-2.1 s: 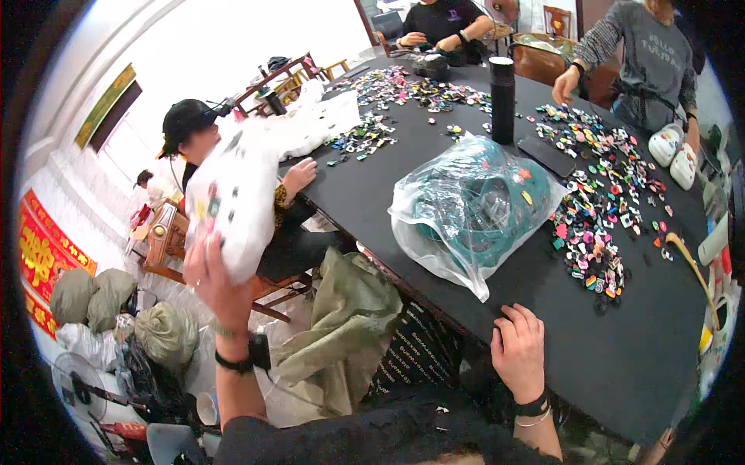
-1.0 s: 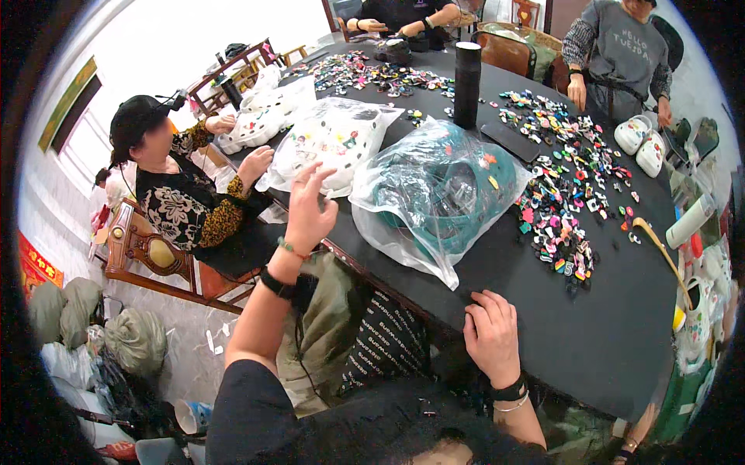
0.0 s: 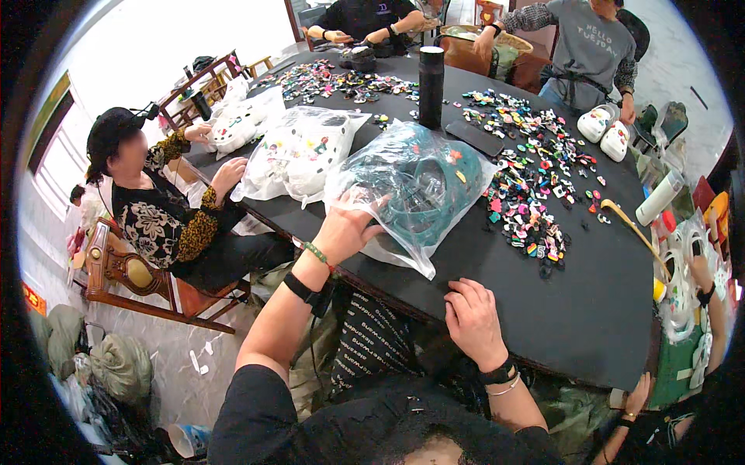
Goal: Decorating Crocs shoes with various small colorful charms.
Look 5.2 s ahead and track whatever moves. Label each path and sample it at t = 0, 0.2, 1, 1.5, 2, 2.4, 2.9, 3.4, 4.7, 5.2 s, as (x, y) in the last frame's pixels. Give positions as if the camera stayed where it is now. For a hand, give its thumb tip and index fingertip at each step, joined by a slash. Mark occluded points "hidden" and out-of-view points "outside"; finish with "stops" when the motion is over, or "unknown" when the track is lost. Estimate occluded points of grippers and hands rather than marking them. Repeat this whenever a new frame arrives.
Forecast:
clear plastic drawstring bag: (410, 192) (408, 194) (421, 209) (418, 220) (421, 217) (417, 213) (415, 244) (437, 274) (404, 225) (402, 170)
teal clog with starfish charm: (434, 198) (434, 198) (434, 198) (434, 198) (434, 198) (450, 207) (452, 232) (467, 259) (548, 293) (467, 259)
teal clog with pink lollipop charm: (392, 171) (392, 171) (392, 171) (392, 171) (392, 171) (389, 213) (393, 252) (409, 284) (508, 204) (402, 210)
left hand: (381, 227)/(391, 195) (385, 227)/(399, 204) (423, 305)/(447, 269) (408, 324)/(436, 308) (414, 356)/(441, 344) (423, 358)/(445, 350) (333, 180)/(331, 170) (429, 198)/(400, 210) (360, 154)/(346, 149) (318, 195)/(337, 188)
right hand: (451, 306)/(451, 296) (451, 307)/(451, 296) (442, 289)/(437, 252) (445, 342)/(434, 324) (409, 295)/(404, 262) (425, 268)/(417, 248) (454, 280)/(452, 276) (486, 320)/(483, 315) (583, 275)/(600, 249) (405, 272)/(411, 224)

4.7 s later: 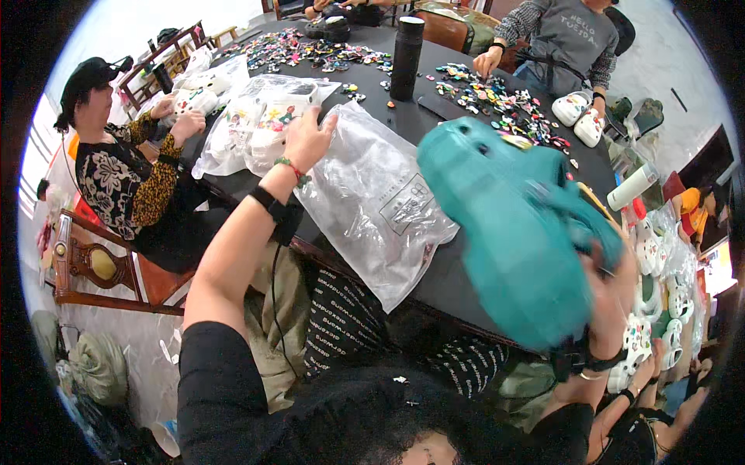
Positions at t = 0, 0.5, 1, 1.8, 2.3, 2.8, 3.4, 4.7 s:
clear plastic drawstring bag: (372, 198) (372, 138) stops
teal clog with starfish charm: (530, 273) (455, 232) (460, 236) (454, 243) (454, 243) (457, 240) (456, 247) (449, 247)
teal clog with pink lollipop charm: (489, 180) (376, 183) stops
yellow round charm: hidden hidden hidden hidden hidden hidden (525, 241) (518, 226)
left hand: (331, 122)/(315, 117) (287, 166)/(308, 158) (367, 244)/(379, 227) (405, 231)/(407, 218) (420, 232)/(414, 225) (439, 238)/(424, 235) (441, 268)/(433, 252) (442, 276)/(434, 263)
right hand: (568, 257)/(585, 233) (385, 250)/(391, 198) (401, 298)/(392, 250) (532, 223)/(536, 218) (531, 228)/(537, 225) (510, 259)/(528, 248) (524, 248)/(529, 247) (516, 231)/(514, 229)

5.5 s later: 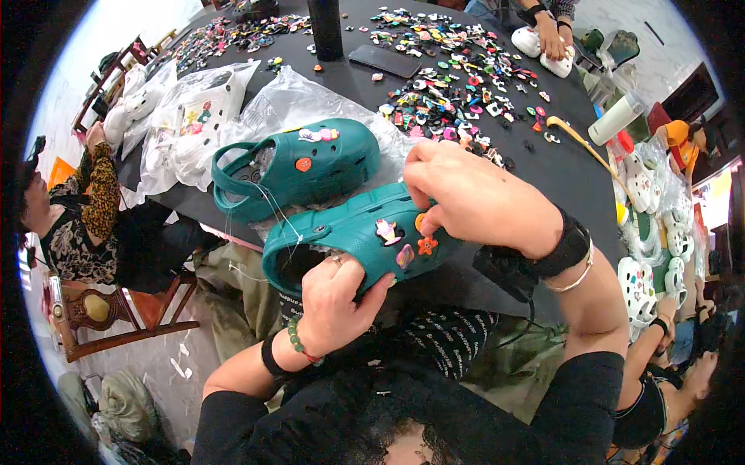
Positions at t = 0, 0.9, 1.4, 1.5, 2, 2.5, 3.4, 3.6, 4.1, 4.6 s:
teal clog with starfish charm: (355, 241) (359, 240) (358, 240) (357, 240) (358, 247) (366, 227) (365, 252) (366, 253) (375, 256) (375, 256)
teal clog with pink lollipop charm: (300, 165) (300, 165) (300, 165) (300, 165) (300, 165) (300, 165) (303, 167) (310, 165) (345, 114) (362, 151)
yellow round charm: (421, 221) (419, 226) (424, 235) (422, 233) (422, 237) (420, 199) (416, 216) (416, 218) (416, 224) (416, 224)
left hand: (387, 278)/(365, 279) (389, 282)/(363, 289) (403, 286)/(379, 282) (396, 269)/(376, 268) (396, 267)/(391, 256) (381, 232)/(369, 231) (267, 148)/(271, 158) (285, 130)/(289, 158) (291, 107)/(298, 110) (345, 159)/(336, 166)
right hand: (432, 221)/(424, 199) (427, 229)/(387, 188) (431, 247)/(391, 190) (432, 244)/(393, 191) (427, 240)/(389, 192) (420, 213)/(408, 174) (421, 228)/(410, 205) (419, 230)/(411, 206) (453, 212)/(451, 189) (469, 185)/(478, 171)

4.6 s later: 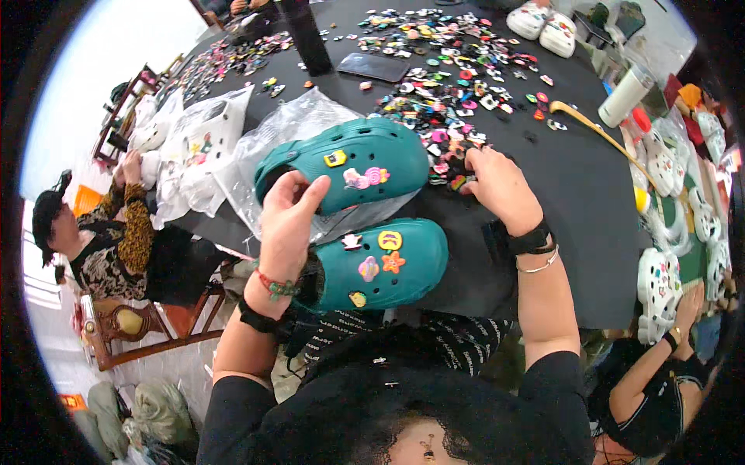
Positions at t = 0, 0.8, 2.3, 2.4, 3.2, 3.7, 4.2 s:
teal clog with pink lollipop charm: (346, 166) (338, 167) (336, 167) (336, 168) (327, 166) (326, 161) (298, 166)
small white patterned charm: hidden (396, 155) (387, 154) (389, 154) (377, 153) (363, 135) (332, 127)
left hand: (326, 178)/(320, 185) (335, 173)/(331, 183) (342, 174)/(330, 187) (340, 176)/(329, 187) (332, 170)/(325, 179) (270, 165)/(287, 160) (289, 238)/(288, 187)
right hand: (466, 185)/(474, 170) (397, 160)/(395, 149) (373, 158)/(363, 117) (370, 157)/(372, 119) (363, 154)/(362, 117) (334, 279)/(285, 205) (380, 267)/(336, 205)

